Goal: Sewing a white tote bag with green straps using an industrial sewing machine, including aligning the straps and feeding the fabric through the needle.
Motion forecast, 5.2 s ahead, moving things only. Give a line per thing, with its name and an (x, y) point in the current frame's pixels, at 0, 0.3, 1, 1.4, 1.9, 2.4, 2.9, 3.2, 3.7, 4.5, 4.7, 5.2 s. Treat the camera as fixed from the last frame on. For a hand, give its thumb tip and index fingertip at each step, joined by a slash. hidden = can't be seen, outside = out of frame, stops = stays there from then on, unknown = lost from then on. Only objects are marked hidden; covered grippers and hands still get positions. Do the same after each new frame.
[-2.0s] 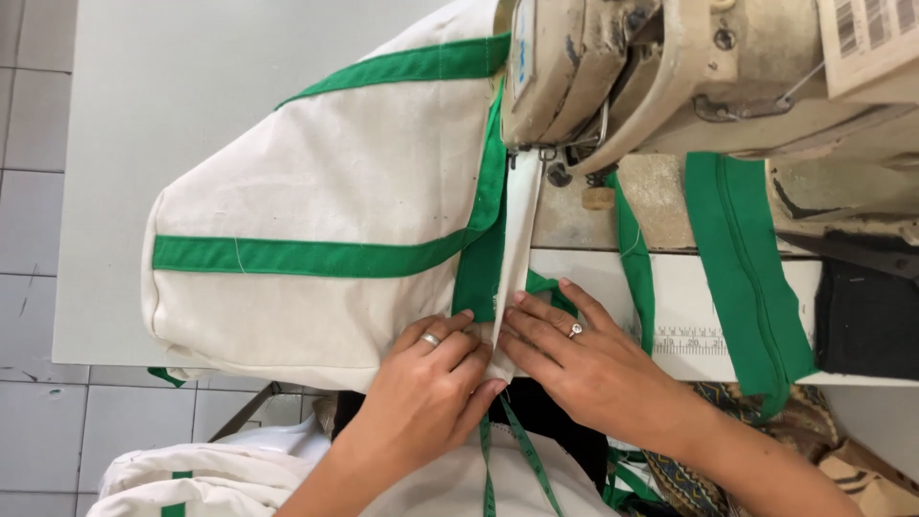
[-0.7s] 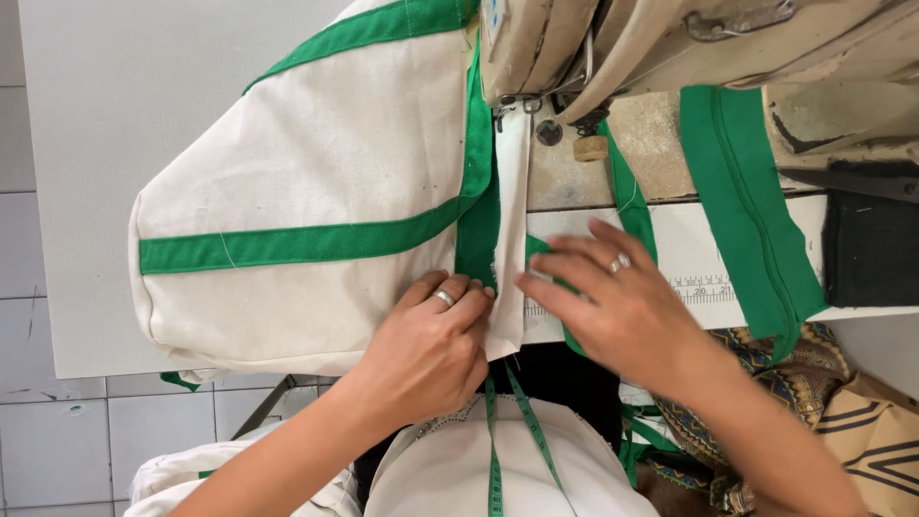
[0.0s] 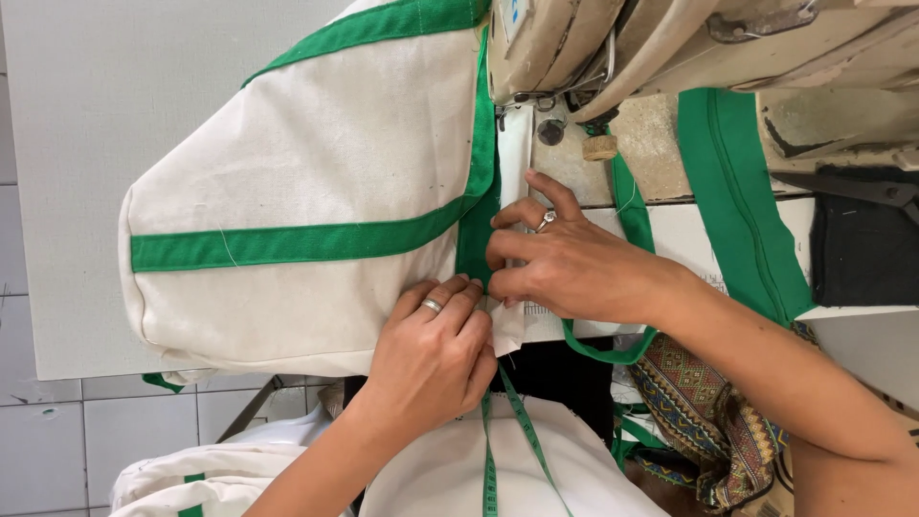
white tote bag with green straps: (333, 184) (334, 184) (340, 181) (345, 181) (344, 172) (350, 194) (353, 191) (355, 184) stops
left hand: (488, 336)/(479, 326) (518, 323)/(490, 308) (499, 329)/(493, 304) (488, 355)/(493, 310) (491, 240)/(516, 223) (521, 240)/(527, 181) (520, 239)/(518, 161) (522, 230)/(519, 186) (520, 239)/(518, 160) (516, 242)/(518, 166) (517, 241)/(519, 164) (517, 228)/(516, 155)
right hand: (515, 277)/(516, 292) (518, 268)/(518, 290) (503, 253)/(496, 267) (515, 313)/(490, 291) (483, 313)/(489, 296) (510, 326)/(517, 302) (518, 317)/(520, 290) (513, 321)/(516, 284) (519, 315)/(519, 289) (510, 165)/(497, 141) (513, 164)/(507, 142) (552, 181)/(531, 163)

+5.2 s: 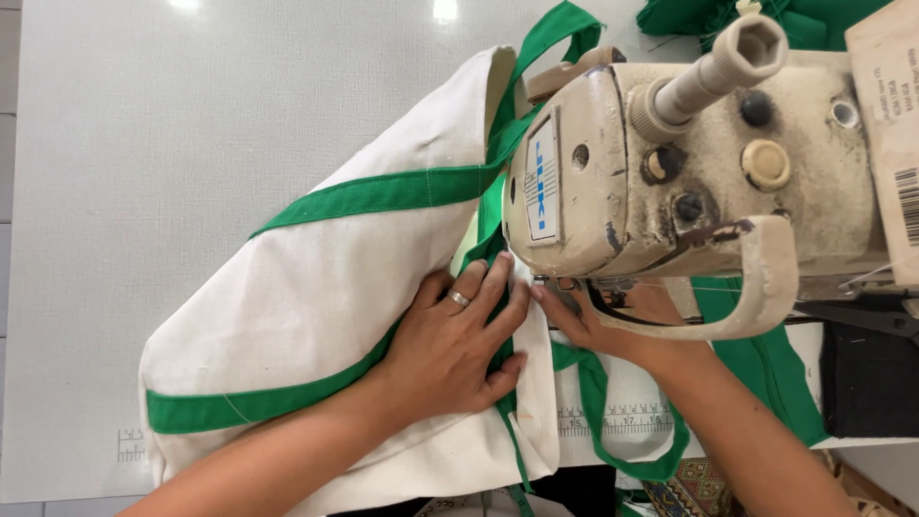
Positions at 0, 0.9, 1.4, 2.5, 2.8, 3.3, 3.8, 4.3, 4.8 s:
white tote bag with green straps: (352, 299) (352, 260) (357, 245) (363, 223) (351, 208) (339, 262) (356, 239) (340, 233) (339, 235)
left hand: (524, 357)/(526, 283) (522, 327)/(516, 269) (522, 317)/(514, 291) (490, 349)/(519, 303) (486, 346)/(503, 248) outside/(475, 507) (482, 324)/(499, 313) (485, 329)/(488, 336) (521, 393)/(508, 346)
right hand: (559, 291)/(539, 281) (528, 264)/(549, 250) (530, 350)/(526, 307) (535, 331)/(516, 296) (543, 317)/(518, 274) (527, 333)/(522, 276) (540, 400)/(525, 362) (554, 363)/(546, 368) (541, 343)/(512, 330)

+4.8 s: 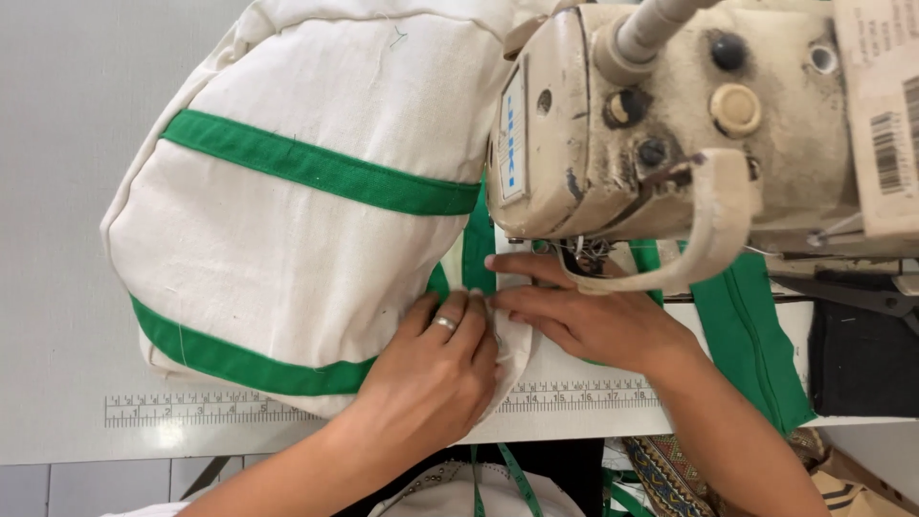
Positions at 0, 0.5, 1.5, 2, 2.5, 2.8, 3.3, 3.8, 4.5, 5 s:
white tote bag with green straps: (319, 204) (320, 225) (325, 242) (327, 235) (332, 234) (328, 241) stops
left hand: (501, 365)/(489, 320) (527, 390)/(461, 361) (528, 377)/(498, 354) (497, 361)/(506, 347) (488, 345)/(503, 352) (488, 345)/(500, 354) (503, 355)/(487, 341) (490, 344)/(500, 358) (513, 360)/(494, 357) (495, 348)/(501, 348)
right hand: (523, 317)/(494, 304) (523, 311)/(515, 315) (523, 349)/(511, 333) (526, 330)/(528, 331) (530, 351)/(514, 340) (520, 356)/(498, 347) (509, 344)/(490, 323) (511, 355)/(508, 341) (509, 345)/(499, 333) (510, 342)/(491, 319)

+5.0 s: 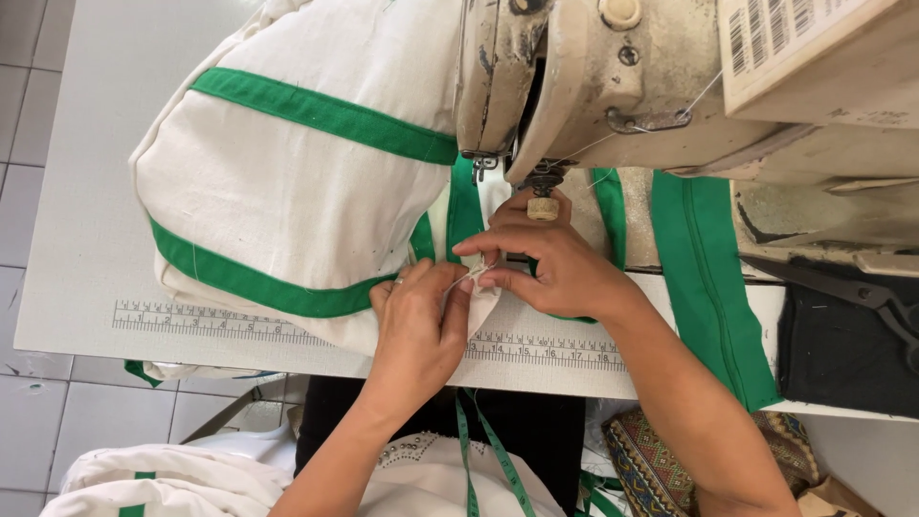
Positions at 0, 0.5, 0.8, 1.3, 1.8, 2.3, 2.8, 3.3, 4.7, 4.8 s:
white tote bag with green straps: (319, 161) (317, 156) (319, 153) (315, 151) (315, 156) (313, 149) (318, 139) (318, 135) stops
left hand: (466, 283)/(473, 287) (489, 291)/(486, 278) (482, 291)/(480, 282) (471, 300)/(475, 301) (462, 302)/(469, 312) (460, 288)/(447, 301) (464, 290)/(463, 263) (455, 268)/(451, 258) (464, 237)/(460, 251) (461, 227)/(460, 242)
right hand: (479, 276)/(462, 251) (487, 269)/(488, 264) (488, 266)/(477, 263) (476, 279)/(480, 285) (493, 296)/(465, 281) (509, 286)/(487, 293) (483, 281)/(477, 279) (482, 289)/(474, 277) (470, 281)/(465, 268) (473, 276)/(468, 269)

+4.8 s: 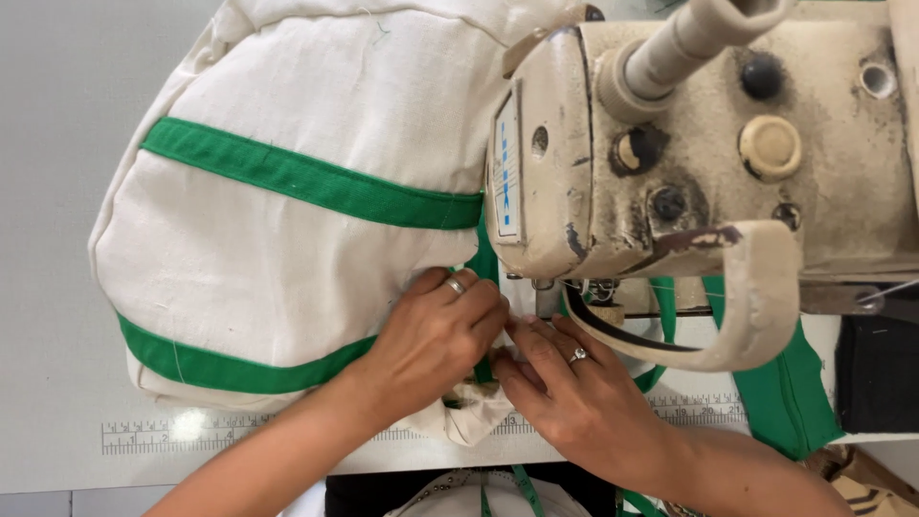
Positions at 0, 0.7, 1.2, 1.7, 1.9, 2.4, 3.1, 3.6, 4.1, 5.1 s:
white tote bag with green straps: (309, 215) (309, 218) (303, 215) (307, 210) (307, 196) (308, 188) (310, 185) (312, 178) (310, 164) (307, 157)
left hand: (486, 307)/(487, 324) (471, 368)/(485, 331) (468, 351)/(497, 315) (469, 369)/(498, 309) (469, 361)/(500, 299) (484, 344)/(505, 285) (469, 356)/(494, 302) (478, 350)/(505, 292) (477, 328)/(504, 278) (473, 310)/(499, 270)
right hand: (509, 368)/(501, 357) (521, 349)/(510, 355) (507, 357)/(492, 350) (519, 350)/(495, 338) (525, 347)/(499, 328) (533, 333)/(499, 318) (511, 285)/(545, 258) (533, 281)/(530, 253) (530, 277)/(532, 242) (514, 293)/(530, 243)

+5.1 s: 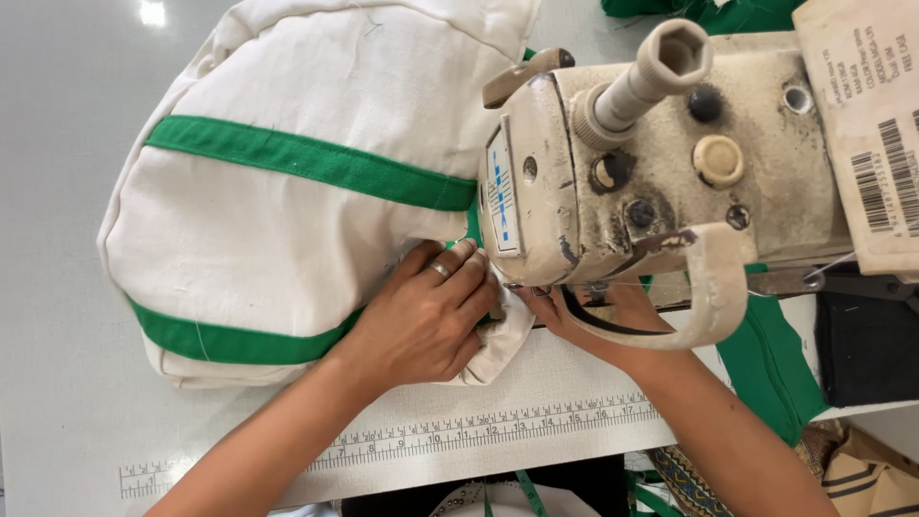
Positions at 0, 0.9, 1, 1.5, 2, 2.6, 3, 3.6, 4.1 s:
white tote bag with green straps: (309, 190) (321, 200) (309, 293) (270, 258) (288, 242) (291, 266) (292, 259) (290, 255) (289, 232)
left hand: (476, 319)/(497, 280) (460, 399)/(482, 370) outside (471, 406)/(449, 363) (500, 342)/(484, 328) (471, 344)/(459, 348) (501, 407)/(466, 354) (529, 408)/(515, 417) (532, 412)/(508, 328)
right hand: (511, 302)/(522, 252) (528, 277)/(527, 238) (527, 265)/(528, 260) (525, 308)/(512, 297) (508, 309)/(489, 308) (494, 319)/(493, 303) (488, 324)/(482, 300) (537, 356)/(516, 355) (530, 358)/(510, 354)

